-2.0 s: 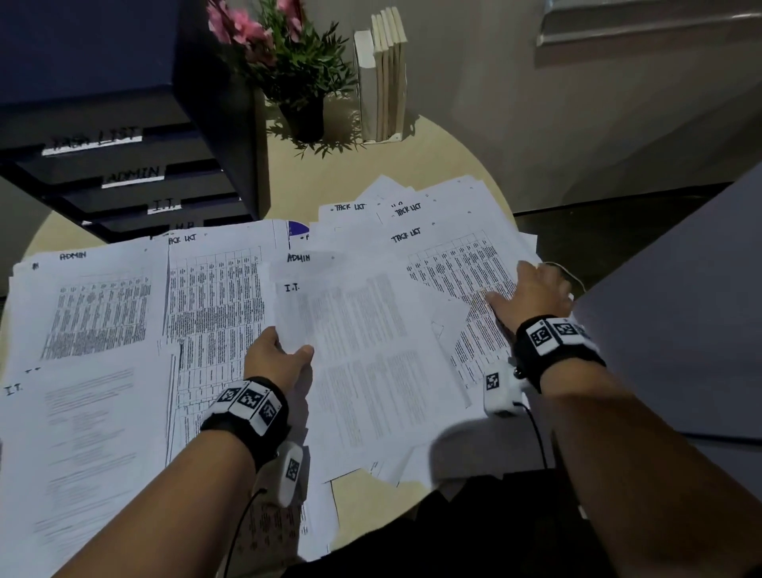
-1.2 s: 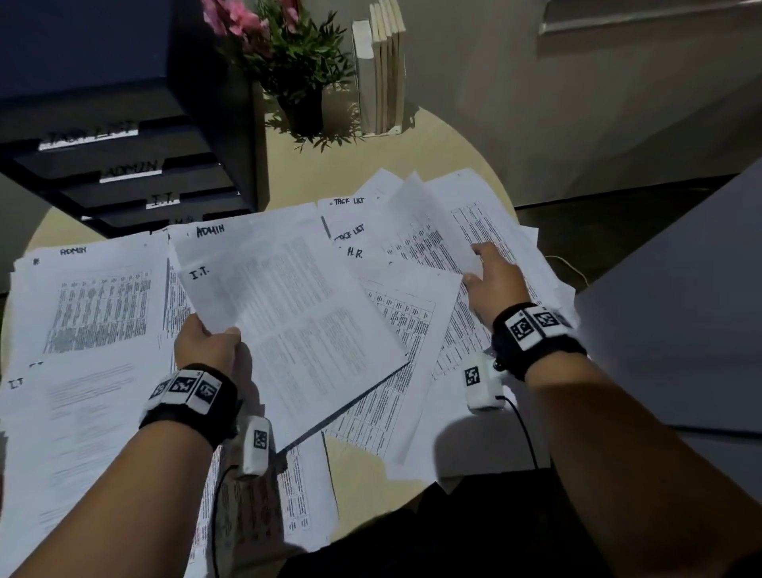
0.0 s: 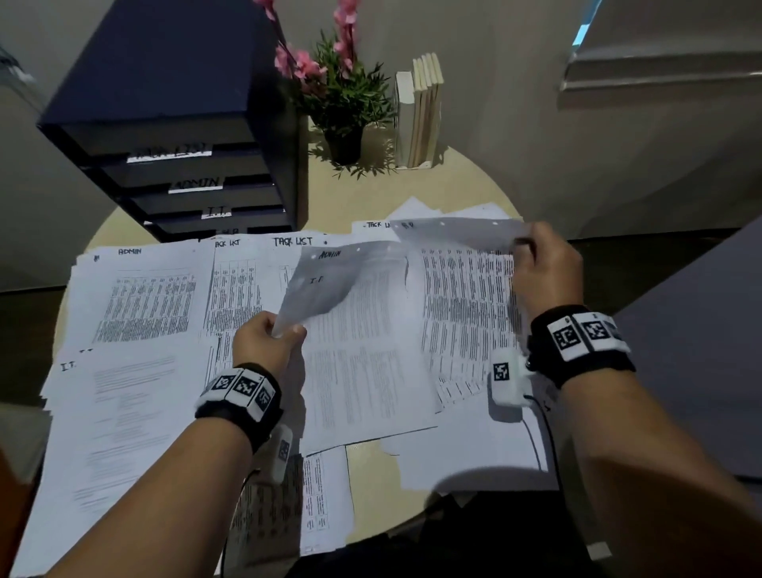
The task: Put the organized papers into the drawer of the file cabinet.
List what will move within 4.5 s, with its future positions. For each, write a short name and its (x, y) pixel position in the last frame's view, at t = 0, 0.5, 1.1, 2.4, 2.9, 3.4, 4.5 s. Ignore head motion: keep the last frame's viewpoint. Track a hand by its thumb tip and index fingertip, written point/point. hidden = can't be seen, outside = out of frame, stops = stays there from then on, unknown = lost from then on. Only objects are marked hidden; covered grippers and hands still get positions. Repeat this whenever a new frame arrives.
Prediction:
I.T. sheet with faint text: (357, 352) (297, 349) (265, 335) (114, 473) (161, 383) hidden (82, 458)
Admin sheet with printed table: (351, 253) (264, 243) (261, 252) (106, 336) (111, 345) (118, 363) (31, 345)
Task List sheet with printed table: (283, 256) (214, 244) hidden hidden hidden hidden hidden
H.R. sheet with printed table: (464, 310) (461, 322) (338, 403) (79, 470) (101, 499) (65, 519) (81, 518)
left hand: (299, 328)/(287, 334) (235, 324)/(225, 327) (227, 354)/(226, 352) (97, 422)/(88, 410) (104, 442)/(67, 381) (107, 441)/(98, 421) (20, 415)/(45, 412)
right hand: (526, 245)/(519, 247) (533, 250)/(520, 234) (378, 290)/(372, 289) (224, 359)/(210, 364) (248, 390)/(229, 386) (241, 406)/(211, 399) (265, 412)/(264, 415)

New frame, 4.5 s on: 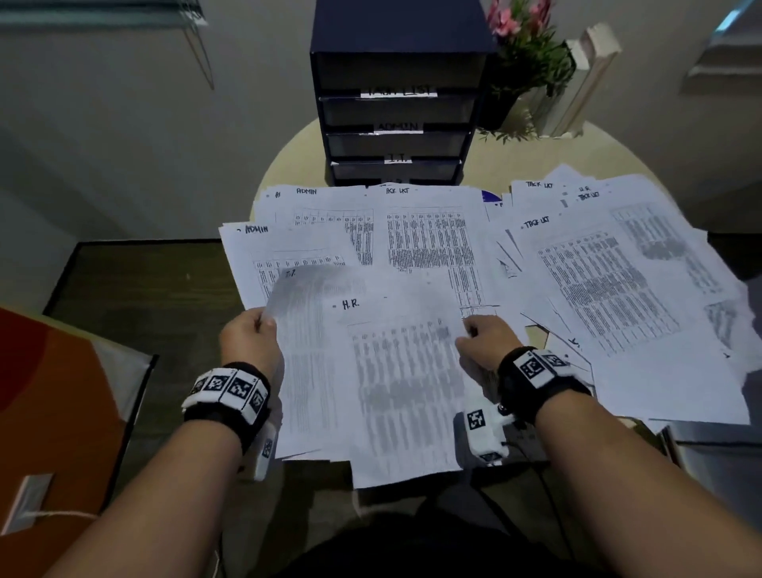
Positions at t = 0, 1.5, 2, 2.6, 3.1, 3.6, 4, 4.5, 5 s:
I.T. sheet with faint text: (307, 364) (336, 365) (361, 394) (332, 370) (331, 408) (339, 417) stops
Admin sheet with printed table: (274, 256) (280, 232) (281, 319) (265, 323) (251, 326) (357, 323) (367, 329) (348, 291) (318, 249)
Task List sheet with printed table: hidden hidden hidden hidden hidden (268, 263) (292, 249) (350, 248) (405, 246)
H.R. sheet with printed table: (405, 387) (456, 349) stops
left hand: (265, 317)/(278, 319) (265, 319)/(262, 310) (284, 371)/(235, 334) unknown
right hand: (466, 338)/(472, 339) (433, 289)/(408, 316) (430, 343)/(437, 347) (409, 329)/(396, 324) (371, 326)/(370, 311) (412, 319)/(414, 318) (417, 310)/(435, 297) (399, 289)/(413, 282) (451, 261)/(456, 274)

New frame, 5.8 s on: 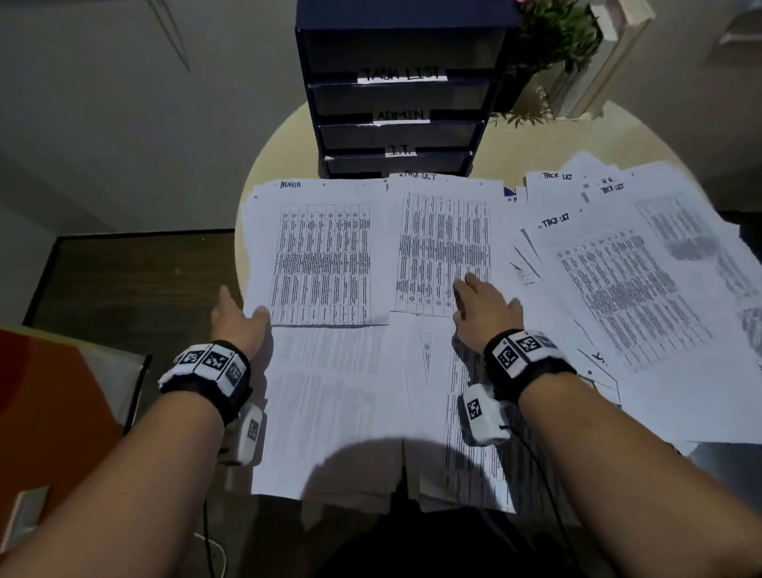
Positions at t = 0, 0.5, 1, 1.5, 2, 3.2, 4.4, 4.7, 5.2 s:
I.T. sheet with faint text: (327, 399) (334, 434) (334, 426) (368, 398) stops
H.R. sheet with printed table: (452, 411) (487, 421) (472, 440) outside stops
Task List sheet with printed table: (625, 292) (625, 292) (625, 292) (625, 292) (625, 292) (628, 303) (584, 228) (547, 222) (510, 246)
Task List sheet with printed table: (681, 232) (681, 232) (681, 232) (681, 232) (681, 232) hidden (699, 183) (642, 196) (550, 311)
H.R. sheet with printed table: hidden hidden hidden hidden hidden (734, 218) hidden hidden outside
left hand: (260, 308)/(222, 288) (275, 406)/(268, 392) (273, 382)/(255, 350) (332, 316)/(318, 291) (538, 309)/(541, 307) (580, 287)/(570, 289) (522, 221)/(509, 221) (521, 216)/(513, 203) (522, 309)/(502, 290)
right hand: (459, 310)/(457, 278) (521, 383)/(551, 366) (501, 398)/(514, 357) (531, 341)/(532, 328) (670, 298)/(667, 293) (682, 264)/(689, 245) outside outside (639, 282)/(630, 263)

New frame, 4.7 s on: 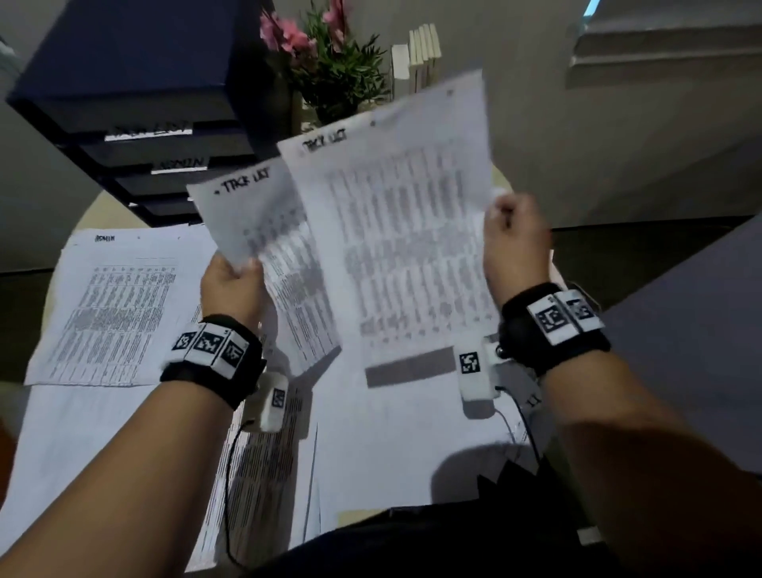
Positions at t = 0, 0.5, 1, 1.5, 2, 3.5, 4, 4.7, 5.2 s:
Task List sheet with printed table: (268, 268) (258, 291) hidden hidden hidden outside outside outside outside
Task List sheet with printed table: (405, 232) (339, 349) (326, 386) (357, 430) (378, 354) (13, 376) outside outside outside
H.R. sheet with printed table: hidden (492, 287) (492, 287) (492, 287) (488, 299) (216, 335) (153, 493) outside outside
mostly blank I.T. sheet: (393, 435) (393, 435) (393, 435) (355, 338) (351, 276) outside outside outside outside
left hand: (252, 263)/(252, 249) (286, 349)/(273, 330) (267, 384)/(268, 372) (302, 393)/(316, 381) (313, 337)/(322, 330) outside outside outside/(3, 425) outside
right hand: (499, 207)/(492, 204) (419, 316)/(419, 296) (419, 341)/(422, 297) (410, 335)/(421, 312) (501, 290)/(529, 276) (352, 313)/(347, 320) (304, 446)/(300, 445) (131, 425)/(138, 422) (188, 408)/(184, 422)

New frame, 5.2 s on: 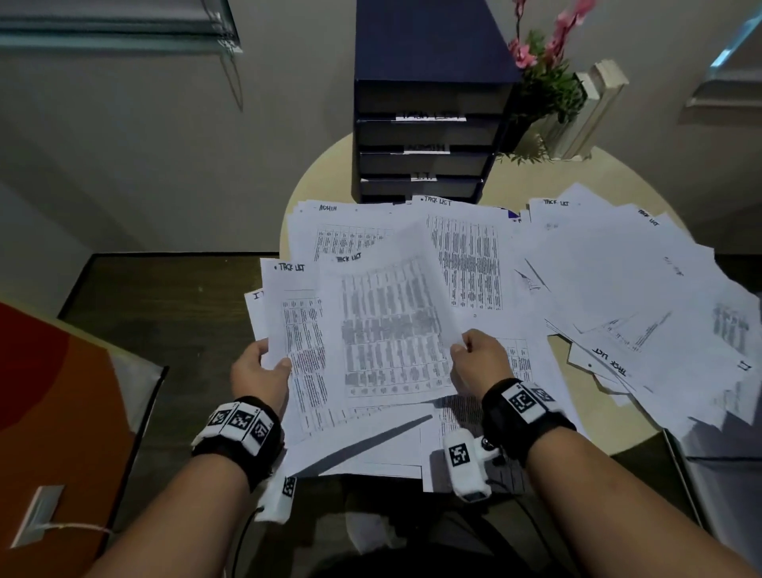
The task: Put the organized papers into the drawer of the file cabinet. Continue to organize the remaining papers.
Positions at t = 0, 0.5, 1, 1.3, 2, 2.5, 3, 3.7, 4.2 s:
I.T. sheet with faint text: (381, 456) (381, 456) (381, 456) (381, 456) hidden hidden (361, 435) (323, 392) (353, 377)
Task List sheet with printed table: (391, 322) (391, 310) (461, 261) (473, 258) stops
mostly blank I.T. sheet: (333, 439) (347, 423) (338, 323) (325, 329) (361, 381) (348, 369) (391, 296) (434, 302) (478, 303)
left hand: (285, 359)/(279, 345) (317, 329)/(306, 322) (279, 321)/(277, 293) (273, 335)/(239, 298) (304, 374)/(302, 376) (346, 417)/(329, 359) (332, 395)/(314, 340) (309, 345)/(326, 295) (293, 395)/(298, 378)
right hand: (462, 344)/(459, 355) (464, 337)/(473, 345) (521, 298)/(515, 305) (515, 273)/(532, 265) (418, 347)/(411, 347) (394, 321)/(391, 312) (452, 306)/(450, 309) (496, 297)/(491, 300) (551, 303)/(547, 291)

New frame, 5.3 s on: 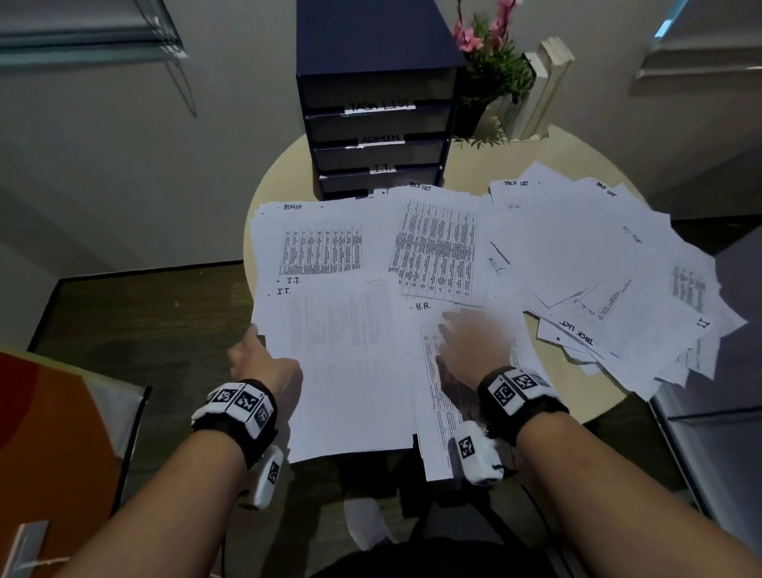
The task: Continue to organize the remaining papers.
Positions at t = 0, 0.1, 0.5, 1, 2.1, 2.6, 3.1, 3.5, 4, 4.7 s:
mostly blank I.T. sheet: (343, 369) (407, 296) stops
Task List sheet with blank back: (560, 244) (560, 244) (560, 244) (560, 244) (587, 244) (621, 207) (609, 210) (633, 246) (601, 239) (576, 284)
Task List sheet with printed table: hidden hidden hidden (613, 192) (613, 192) (630, 166) (586, 305) (542, 294) (548, 316) hidden
left hand: (290, 365)/(254, 329) (304, 340)/(276, 305) (443, 278)/(427, 249) (538, 256)/(509, 232) (551, 254)/(529, 208) (663, 250)/(610, 213) (599, 228)/(589, 209) (531, 257)/(514, 252) (538, 231)/(533, 260) (553, 272)/(554, 245)
right hand: (444, 345)/(444, 315) (464, 329)/(464, 307) (597, 304)/(595, 297) (627, 276)/(620, 268) (655, 238)/(692, 211) (650, 202)/(653, 214) (656, 218)/(661, 209) (693, 238)/(689, 231) (588, 263)/(573, 268) (616, 259)/(628, 238)

